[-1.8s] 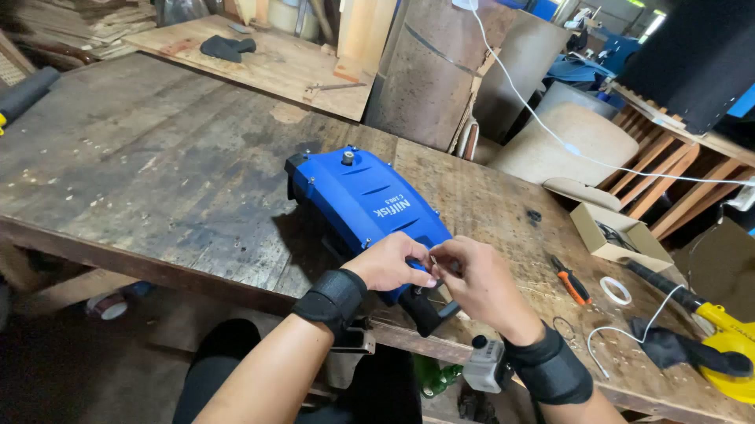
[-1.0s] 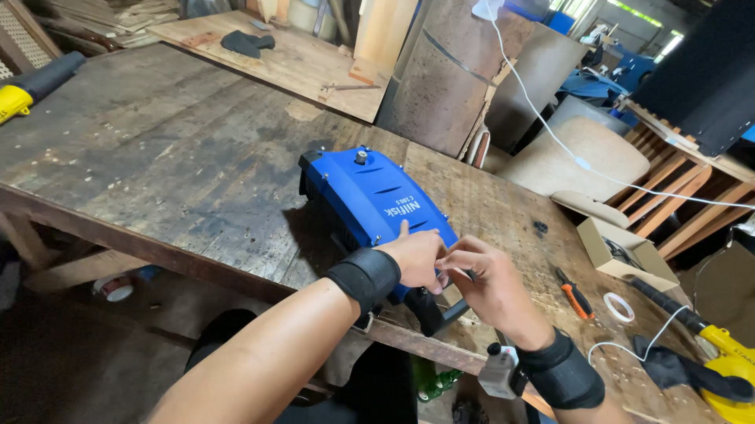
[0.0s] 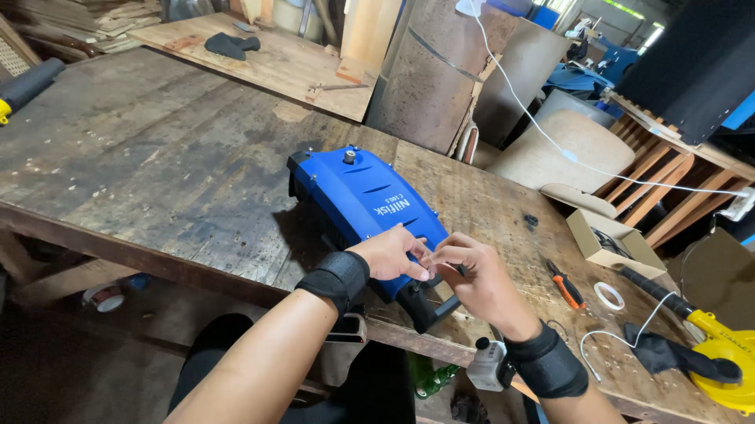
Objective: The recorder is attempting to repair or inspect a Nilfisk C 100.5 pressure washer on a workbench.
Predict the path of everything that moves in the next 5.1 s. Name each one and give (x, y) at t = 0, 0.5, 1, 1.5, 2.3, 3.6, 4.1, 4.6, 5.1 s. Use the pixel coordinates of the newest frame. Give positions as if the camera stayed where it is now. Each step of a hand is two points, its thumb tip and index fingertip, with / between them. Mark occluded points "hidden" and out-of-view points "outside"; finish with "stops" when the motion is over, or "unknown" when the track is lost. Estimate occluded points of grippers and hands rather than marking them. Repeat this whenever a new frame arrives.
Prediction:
right hand: (436, 271)/(425, 261) (436, 266)/(439, 261) (459, 276)/(439, 268) (437, 267)/(438, 255) (428, 269)/(437, 265) (431, 274)/(431, 263) (445, 261)/(437, 254) (427, 260)/(426, 253) (447, 278)/(446, 269)

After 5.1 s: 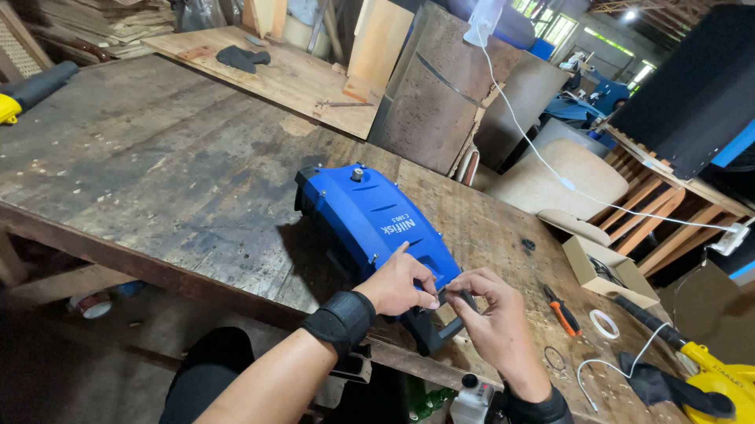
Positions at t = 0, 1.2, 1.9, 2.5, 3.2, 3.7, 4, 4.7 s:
small metal hex key: (441, 291) (424, 282) (424, 284) (435, 279) (446, 285) (438, 297) stops
right hand: (452, 300)/(451, 290) (428, 293)/(424, 271) (434, 290)/(431, 285) (447, 284)/(437, 275) (456, 284)/(455, 285) (443, 298)/(448, 292) stops

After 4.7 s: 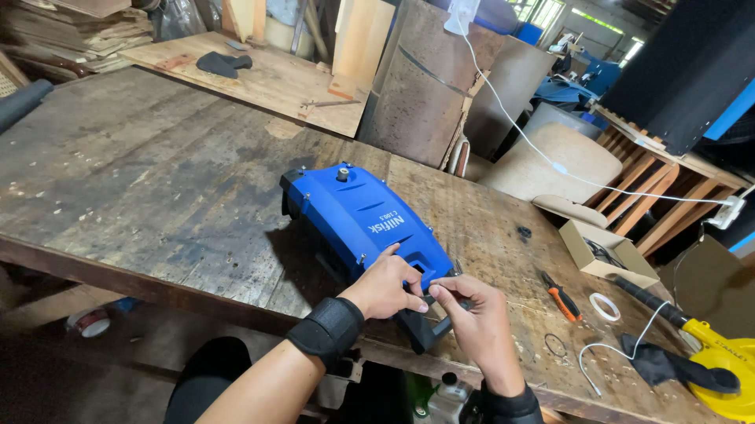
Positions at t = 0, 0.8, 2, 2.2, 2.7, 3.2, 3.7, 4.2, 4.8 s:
blue Nilfisk pressure washer: (366, 236) (366, 236) (366, 236) (366, 236) (366, 236) (370, 251) (382, 236) stops
small metal hex key: (427, 294) (419, 282) (470, 293) (492, 292) (493, 307) (466, 308) (421, 292) (361, 270) (365, 274)
left hand: (423, 309)/(411, 303) (418, 313)/(411, 306) (428, 332)/(421, 307) (425, 325)/(420, 300) (369, 368)/(371, 343) (263, 321)/(295, 305) (281, 305)/(309, 288) (348, 287)/(354, 285) (349, 291)/(353, 287)
right hand: (434, 290)/(435, 287) (424, 277)/(437, 291) (493, 292)/(486, 308) (517, 292)/(510, 301) (516, 308)/(509, 316) (490, 307)/(485, 313) (440, 285)/(438, 300) (375, 267)/(373, 269) (377, 273)/(373, 262)

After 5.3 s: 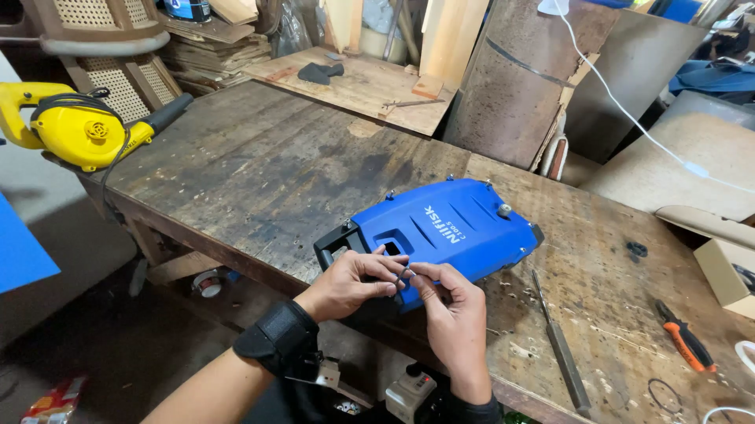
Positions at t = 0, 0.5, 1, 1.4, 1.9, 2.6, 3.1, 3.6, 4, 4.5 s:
small metal hex key: (405, 272) (401, 277) (405, 271) (396, 276) (399, 266) (389, 275) (393, 275) (409, 271) (396, 265) (391, 276)
left hand: (393, 290)/(400, 289) (393, 294)/(398, 293) (389, 293)/(396, 292) (391, 296)/(384, 298) (396, 288)/(391, 289) (398, 285)/(396, 286) (393, 287)/(390, 289) (400, 295)/(388, 294) (398, 294)/(389, 295) (397, 293)/(402, 289)
right hand: (417, 278)/(412, 269) (413, 277)/(408, 268) (416, 267)/(399, 254) (407, 264)/(400, 264) (399, 273)/(400, 254) (382, 275)/(394, 269) (396, 281)/(395, 265) (413, 267)/(408, 252) (400, 272)/(405, 257) (400, 282)/(390, 279)

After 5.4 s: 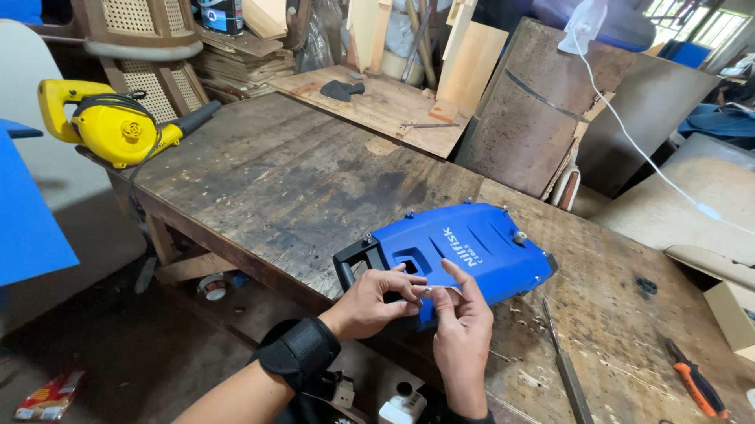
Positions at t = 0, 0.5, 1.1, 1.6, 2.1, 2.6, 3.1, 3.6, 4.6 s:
small metal hex key: (439, 287) (419, 280) (409, 291) (415, 286) (414, 289) (414, 293) (421, 290) (426, 289) (415, 292)
left hand: (415, 309)/(412, 308) (417, 304)/(420, 294) (416, 304)/(427, 296) (415, 308)/(419, 301) (418, 302)/(424, 299) (418, 307)/(410, 307) (417, 309)/(408, 309) (416, 311)/(410, 310) (415, 309)/(422, 300)
right hand: (438, 286)/(444, 262) (412, 287)/(421, 274) (409, 294)/(416, 288) (411, 292)/(419, 279) (410, 289)/(417, 280) (419, 293)/(415, 279) (429, 288)/(425, 279) (434, 283)/(436, 279) (422, 288)/(414, 276)

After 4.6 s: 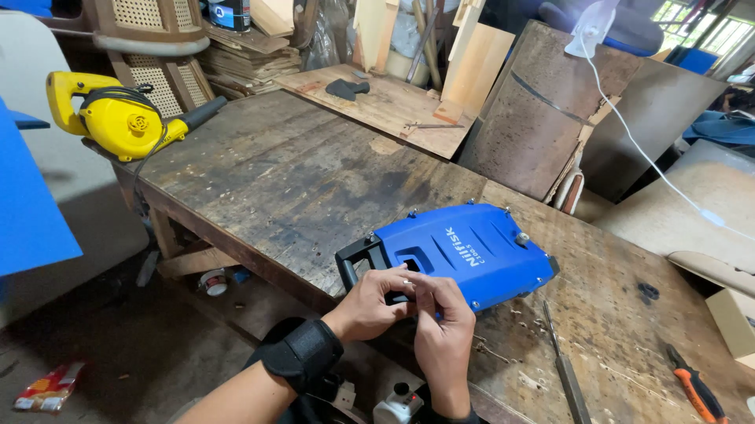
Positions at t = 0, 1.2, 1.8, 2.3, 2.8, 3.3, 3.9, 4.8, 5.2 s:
small metal hex key: (413, 290) (428, 286) (425, 278) (418, 287) (421, 285) (438, 281) (416, 285) (411, 285) (415, 280)
left hand: (412, 307)/(420, 298) (420, 307)/(400, 304) (412, 304)/(401, 303) (415, 303)/(423, 289) (418, 298)/(404, 303) (416, 307)/(406, 306) (416, 299)/(407, 298) (426, 307)/(420, 299) (417, 297)/(406, 299)
right hand: (420, 286)/(412, 274) (425, 281)/(427, 278) (419, 281)/(430, 271) (409, 286)/(412, 277) (414, 285)/(429, 289) (435, 279)/(439, 275) (406, 284)/(414, 275) (401, 285)/(416, 278) (418, 288)/(419, 271)

